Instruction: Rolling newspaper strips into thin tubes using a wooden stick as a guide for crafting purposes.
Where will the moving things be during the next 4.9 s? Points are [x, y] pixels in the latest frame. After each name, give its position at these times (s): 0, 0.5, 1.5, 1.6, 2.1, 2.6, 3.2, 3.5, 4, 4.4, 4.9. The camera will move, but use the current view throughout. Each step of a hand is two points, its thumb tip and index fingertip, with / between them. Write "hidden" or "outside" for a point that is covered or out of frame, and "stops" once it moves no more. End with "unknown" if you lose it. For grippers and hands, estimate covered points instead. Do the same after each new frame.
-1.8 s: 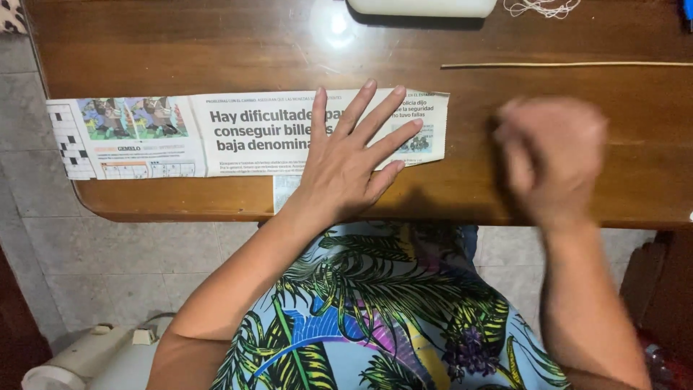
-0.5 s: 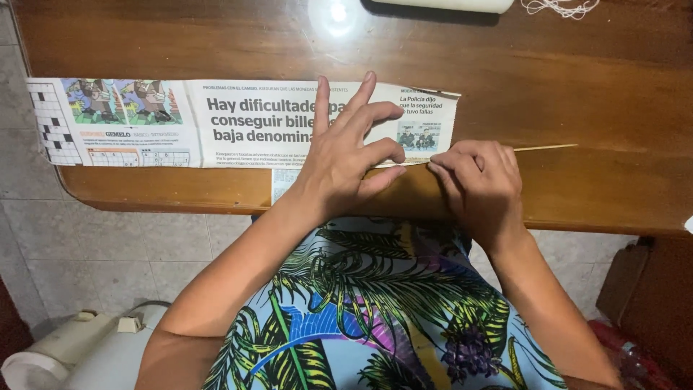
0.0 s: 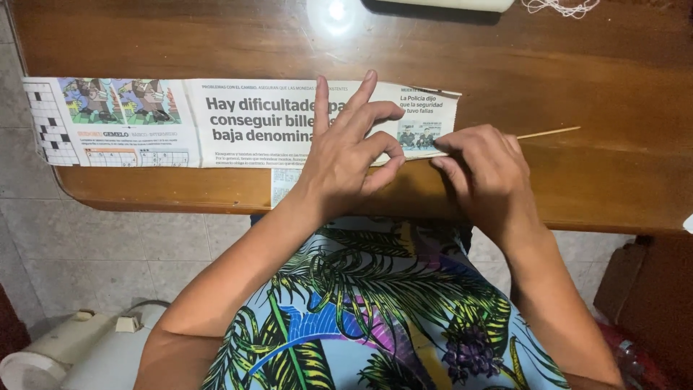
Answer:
thin wooden stick: [466, 147] [464, 148] [440, 156] [439, 157] [440, 160] [440, 160] [444, 156] [438, 156] [433, 160] [439, 157] [437, 156]
left hand: [401, 152]/[392, 158] [400, 153]/[392, 157] [392, 161]/[408, 152] [390, 159]/[407, 154] [392, 157]/[406, 159] [411, 156]/[406, 159] [402, 138]/[399, 150] [402, 142]/[404, 149] [402, 154]/[396, 162] [412, 158]/[403, 163] [403, 161]/[404, 160]
right hand: [437, 155]/[444, 145] [497, 145]/[500, 136] [450, 155]/[457, 152] [448, 157]/[455, 153] [431, 159]/[437, 161] [433, 156]/[438, 155] [442, 163]/[449, 162] [427, 163]/[437, 159] [430, 156]/[436, 157] [432, 155]/[442, 160] [431, 148]/[444, 159]

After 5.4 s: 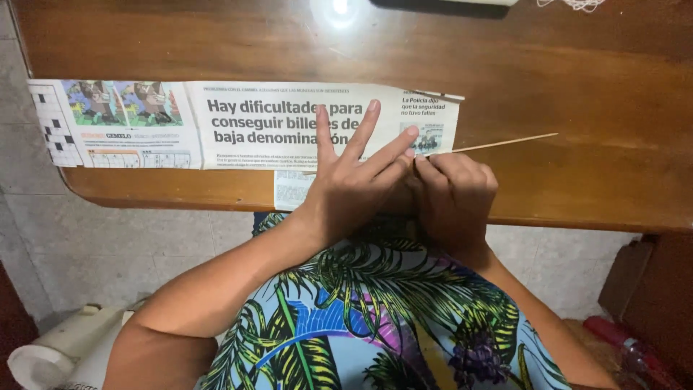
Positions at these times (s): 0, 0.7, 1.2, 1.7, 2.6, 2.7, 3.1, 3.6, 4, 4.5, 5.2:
newspaper strip: [245, 126] [244, 129] [244, 127] [241, 125] [251, 124] [250, 122] [249, 122] [244, 124] [235, 120] [226, 119] [224, 117]
thin wooden stick: [453, 151] [471, 143] [470, 136] [470, 130] [473, 128] [473, 125] [470, 120] [465, 117] [464, 112] [459, 103] [459, 99]
left hand: [408, 165]/[408, 158] [372, 142]/[352, 91] [349, 132]/[324, 78] [345, 128]/[320, 76] [300, 120]/[266, 71] [297, 119]/[262, 70] [286, 119]/[247, 71] [257, 125]/[198, 87] [230, 138]/[173, 109] [213, 144]/[180, 114] [208, 154]/[193, 143]
right hand: [409, 168]/[420, 174] [397, 186]/[414, 150] [389, 186]/[407, 145] [378, 178]/[402, 135] [366, 180]/[398, 136] [366, 180]/[397, 134] [370, 174]/[394, 134] [361, 182]/[388, 126] [358, 177]/[385, 124] [348, 175]/[375, 117] [346, 176]/[369, 118]

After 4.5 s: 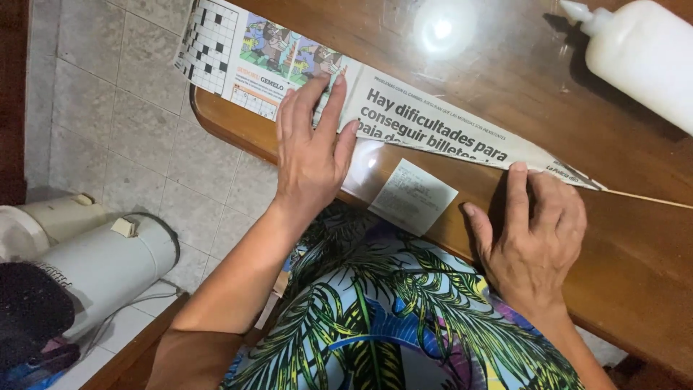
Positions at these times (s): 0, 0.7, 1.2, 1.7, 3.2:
newspaper strip: [379, 106] [376, 103] [359, 97] [357, 84] [321, 62]
thin wooden stick: [626, 195] [624, 190] [628, 180] [625, 190] [651, 240]
left hand: [352, 123]/[341, 83] [341, 129]/[335, 113] [335, 129]/[337, 114] [341, 96]/[329, 92] [394, 124]/[399, 122]
right hand: [464, 206]/[518, 166] [458, 205]/[509, 163] [467, 188]/[508, 151] [523, 148]/[508, 138] outside

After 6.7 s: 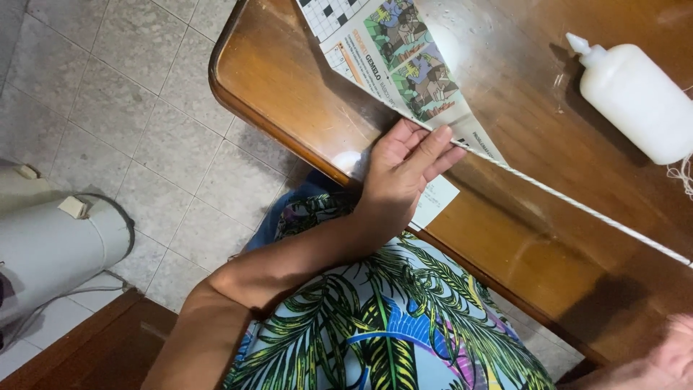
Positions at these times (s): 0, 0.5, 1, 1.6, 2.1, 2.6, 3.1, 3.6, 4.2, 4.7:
newspaper strip: [422, 97] [421, 94] [423, 92] [428, 88] [434, 83] [432, 88] [435, 94] stops
thin wooden stick: hidden hidden outside [679, 288] [687, 296] [686, 300] [684, 299] outside outside outside
left hand: [445, 126]/[447, 116] [443, 131]/[448, 111] [427, 125]/[418, 93] [407, 95]/[377, 69] [413, 84]/[401, 39] [410, 86]/[403, 50] [409, 88]/[401, 53] [414, 89]/[406, 54] [384, 87]/[399, 51] [401, 83]/[396, 55]

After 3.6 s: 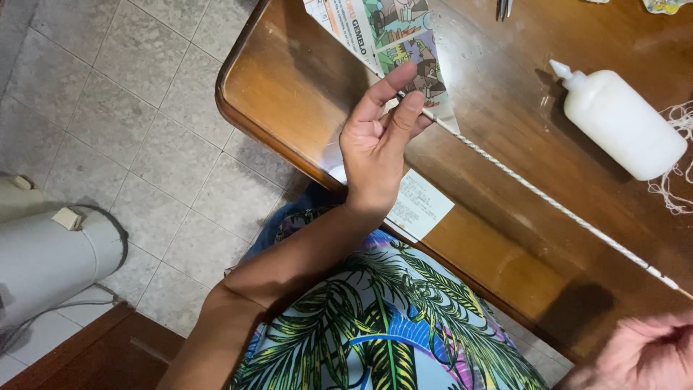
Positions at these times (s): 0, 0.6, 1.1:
thin wooden stick: [684, 294] [691, 302] outside
left hand: [415, 103]/[407, 72] [387, 100]/[401, 68] [403, 97]/[399, 72]

